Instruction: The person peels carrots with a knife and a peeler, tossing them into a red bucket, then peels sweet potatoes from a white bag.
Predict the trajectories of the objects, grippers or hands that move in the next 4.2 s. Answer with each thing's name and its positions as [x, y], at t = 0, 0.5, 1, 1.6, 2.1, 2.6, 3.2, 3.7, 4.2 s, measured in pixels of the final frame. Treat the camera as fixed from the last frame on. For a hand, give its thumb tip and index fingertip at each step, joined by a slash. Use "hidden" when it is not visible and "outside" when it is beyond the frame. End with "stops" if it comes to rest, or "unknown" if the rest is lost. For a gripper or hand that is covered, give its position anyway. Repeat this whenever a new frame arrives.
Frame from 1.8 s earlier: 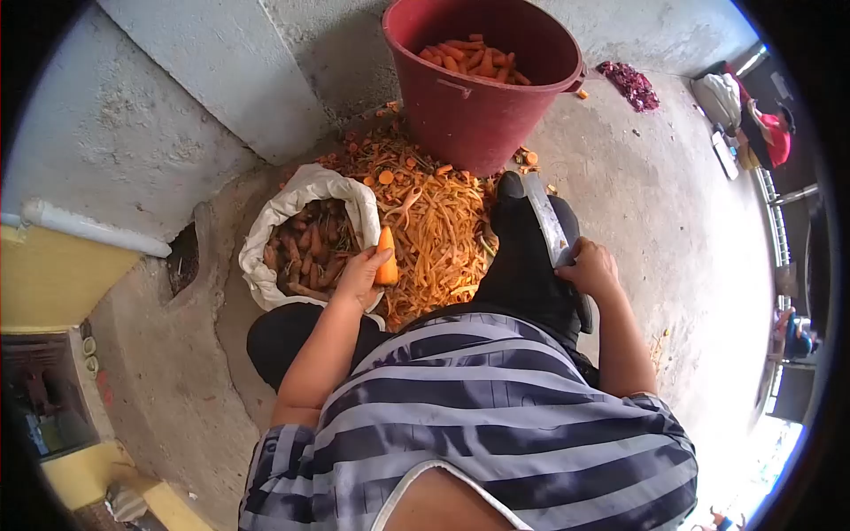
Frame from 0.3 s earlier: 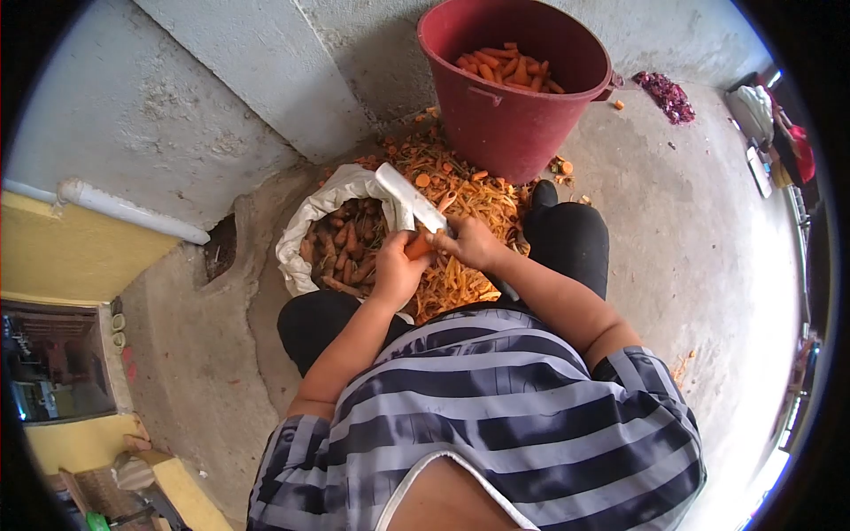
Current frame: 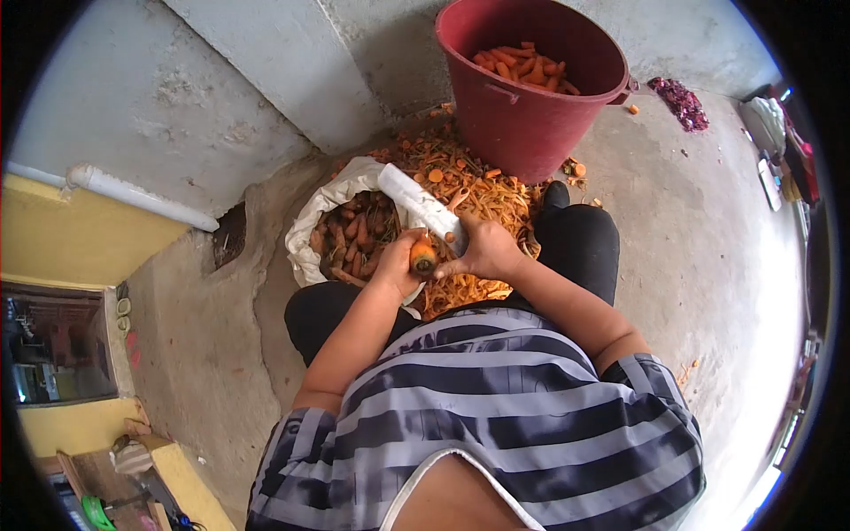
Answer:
large knife with black handle: [445, 223] [435, 236] [450, 223] [440, 223] [450, 225] [482, 219] [465, 214] [460, 213] [452, 210]
thick carrot: [422, 258] [426, 255] [438, 242] [444, 242] [437, 229] [434, 236] [442, 227] [446, 226] [449, 220]
left hand: [416, 229]/[429, 230] [419, 231]/[434, 229] [454, 261]/[441, 236] [450, 257]/[437, 240] [446, 243]/[424, 236] [451, 251]/[443, 234] [457, 241]/[447, 225] [449, 237]/[441, 226] [446, 231]/[437, 224]
right hand: [440, 277]/[462, 225] [428, 270]/[454, 237] [448, 222]/[455, 244] [439, 258]/[463, 223] [454, 203]/[452, 238] [479, 200]/[480, 228] [454, 247]/[470, 223] [445, 233]/[467, 228] [445, 226]/[460, 231]

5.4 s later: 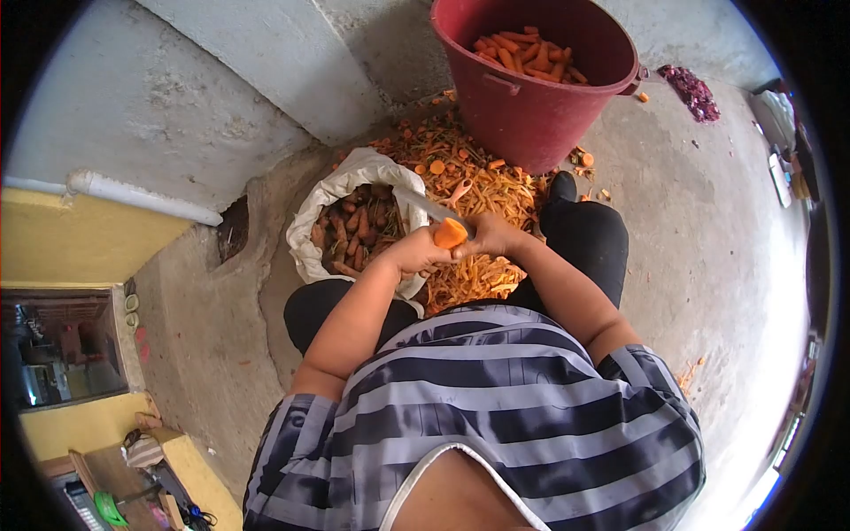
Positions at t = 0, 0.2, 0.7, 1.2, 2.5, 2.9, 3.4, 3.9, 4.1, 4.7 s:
large knife with black handle: [456, 219] [472, 205] [466, 215] [461, 215] [448, 218] [481, 222] [472, 220] [458, 215] [452, 217] [483, 222]
left hand: [460, 254]/[457, 247] [453, 250]/[453, 247] [454, 246]/[448, 226] [451, 237]/[435, 226] [436, 236]/[423, 230] [455, 244]/[444, 229] [455, 240]/[442, 224] [452, 242]/[444, 223] [451, 241]/[443, 221] [453, 247]/[448, 234]
right hand: [456, 254]/[465, 233] [463, 225]/[473, 217] [450, 249]/[468, 222] [441, 251]/[474, 215] [438, 231]/[462, 237] [480, 189]/[476, 223] [469, 201]/[469, 234] [442, 242]/[469, 214] [440, 239]/[467, 228] [487, 193]/[481, 226]

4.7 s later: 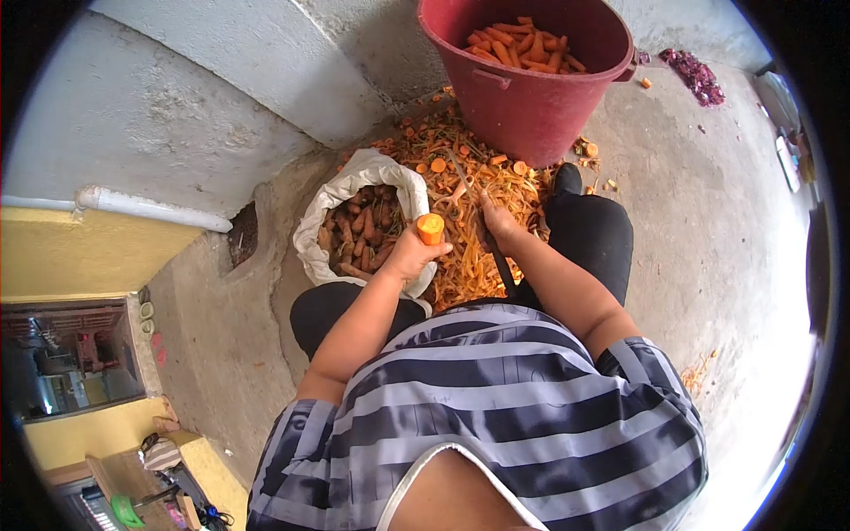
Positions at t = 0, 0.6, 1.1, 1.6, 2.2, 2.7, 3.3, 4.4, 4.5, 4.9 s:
large knife with black handle: [482, 219] [497, 222] [484, 202] [472, 185] stops
peach Y-shaped peeler: [456, 192] [456, 192] [456, 192] [447, 188] [421, 182] [418, 171] [421, 131] [437, 143] [440, 140] [428, 146]
thick carrot: [429, 230] [464, 18] hidden hidden hidden hidden hidden hidden hidden hidden
tapered carrot: hidden hidden hidden [371, 221] [365, 182] [383, 174] [390, 172] [371, 206] [367, 211] [370, 219]
left hand: [449, 247]/[444, 234] [363, 125]/[368, 121] [352, 235]/[355, 239] [378, 225]/[367, 223] [359, 180]/[366, 176] [395, 180]/[393, 171] [379, 164]/[397, 165] [363, 195]/[378, 195] [358, 199]/[374, 197] [363, 206]/[377, 202]
right hand: [483, 190]/[479, 224] [489, 207]/[493, 226] [473, 204]/[486, 204] [449, 189]/[439, 181] [421, 187]/[424, 179] [424, 166]/[411, 149] [412, 109]/[414, 113] [428, 126]/[432, 127] [429, 121]/[432, 126] [413, 128]/[421, 132]

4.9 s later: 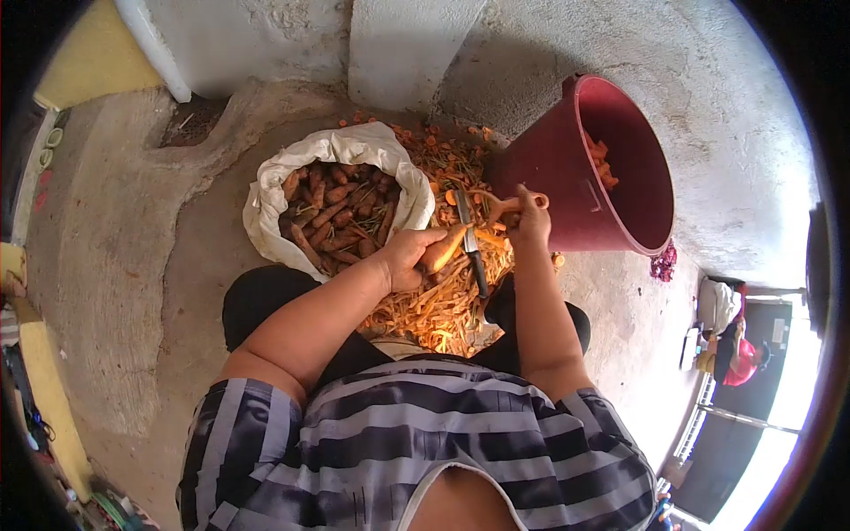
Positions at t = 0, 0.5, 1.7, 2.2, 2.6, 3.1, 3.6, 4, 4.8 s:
peach Y-shaped peeler: [507, 204] [516, 209] [468, 252] [472, 247] [474, 254] [474, 256] [476, 252] [503, 221] [475, 242]
tapered carrot: [444, 248] [452, 250] [447, 260] [444, 261] [444, 259] [445, 261] [442, 263] [443, 262] [441, 269]
right hand: [521, 187]/[522, 195] [533, 191]/[532, 197] [490, 216]/[493, 218] [492, 211]/[493, 216] [495, 222]/[496, 220] [497, 217]/[494, 224] [497, 217]/[495, 223] [530, 198]/[523, 207] [492, 206]/[494, 214]

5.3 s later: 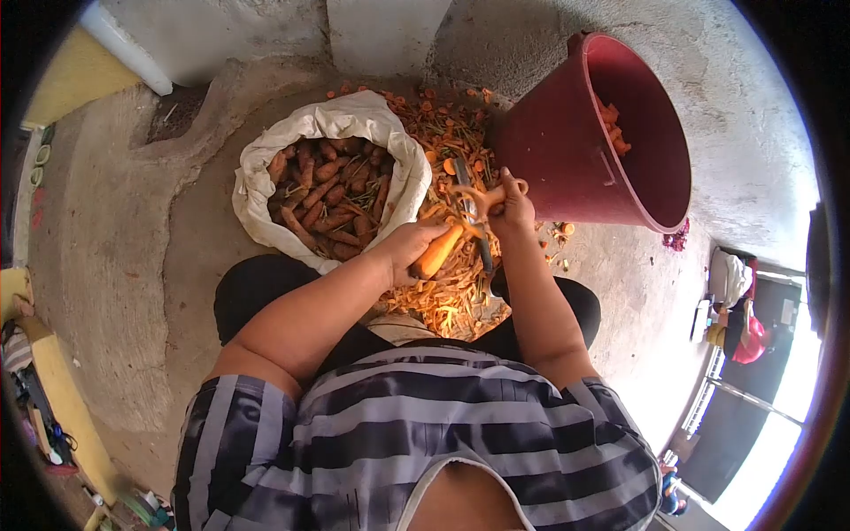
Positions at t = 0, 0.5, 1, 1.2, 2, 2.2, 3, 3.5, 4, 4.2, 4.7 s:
large knife with black handle: [474, 215] [476, 196] [514, 189] [524, 202] [504, 195] [500, 195] [480, 205] [518, 193] [512, 199] [504, 200] [499, 202]
peach Y-shaped peeler: [487, 199] [457, 204] stops
tapered carrot: [437, 250] [439, 227] [452, 212] [461, 218] [465, 216] [458, 212] [450, 231] [483, 211] stops
left hand: [451, 221]/[460, 232] [458, 222]/[452, 219] [462, 224]/[458, 207] [469, 233]/[470, 209] [468, 229]/[471, 209] [461, 225]/[456, 213] [455, 188]/[465, 195] [494, 225]/[491, 210] [493, 230]/[494, 209] [493, 236]/[494, 220] [499, 227]/[496, 219]
right hand: [508, 172]/[507, 182] [479, 240]/[485, 220] [503, 209]/[511, 202] [514, 222]/[503, 222] [475, 217]/[474, 226] [470, 223]/[479, 223] [452, 247]/[482, 227] [493, 228]/[491, 210] [491, 230]/[495, 218] [491, 233]/[495, 220] [495, 220]/[495, 225]

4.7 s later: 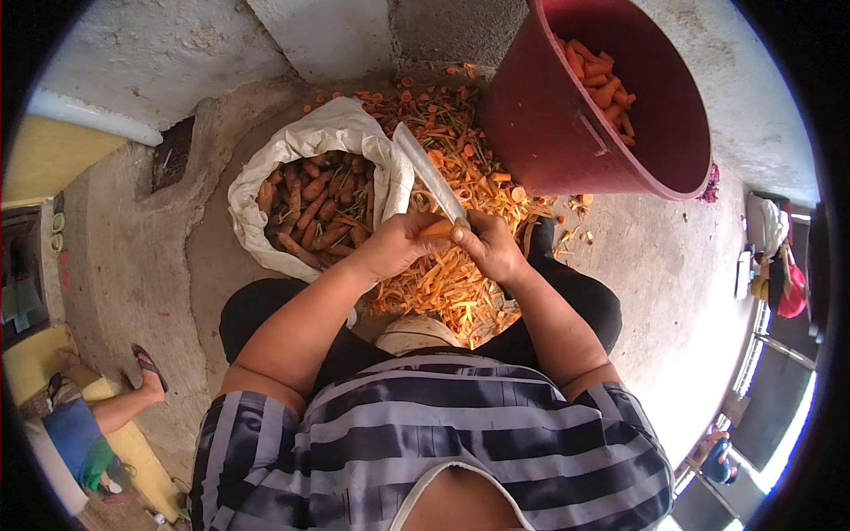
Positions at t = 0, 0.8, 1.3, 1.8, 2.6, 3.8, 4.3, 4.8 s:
large knife with black handle: [452, 210] [491, 214] [486, 224] [495, 220] [471, 185] stops
peach Y-shaped peeler: [445, 199] [445, 199] [445, 199] [445, 199] [432, 203] [494, 172] [492, 181] [479, 251]
tapered carrot: [437, 231] [470, 146] hidden hidden hidden hidden hidden hidden
long tapered carrot: hidden hidden hidden hidden [329, 199] [424, 233] [426, 238] [427, 299]
left hand: [452, 241]/[455, 228] [476, 163]/[468, 143] [339, 104]/[339, 108] [340, 235]/[333, 230] [336, 211]/[324, 199] [422, 209]/[436, 222] [424, 216]/[441, 226] [427, 273]/[445, 281]
right hand: [449, 233]/[462, 232] [498, 202]/[492, 240] [477, 224]/[486, 242] [476, 215]/[490, 225] [443, 218]/[441, 204] [523, 143]/[517, 146] [507, 154]/[510, 158] [501, 214]/[505, 221]

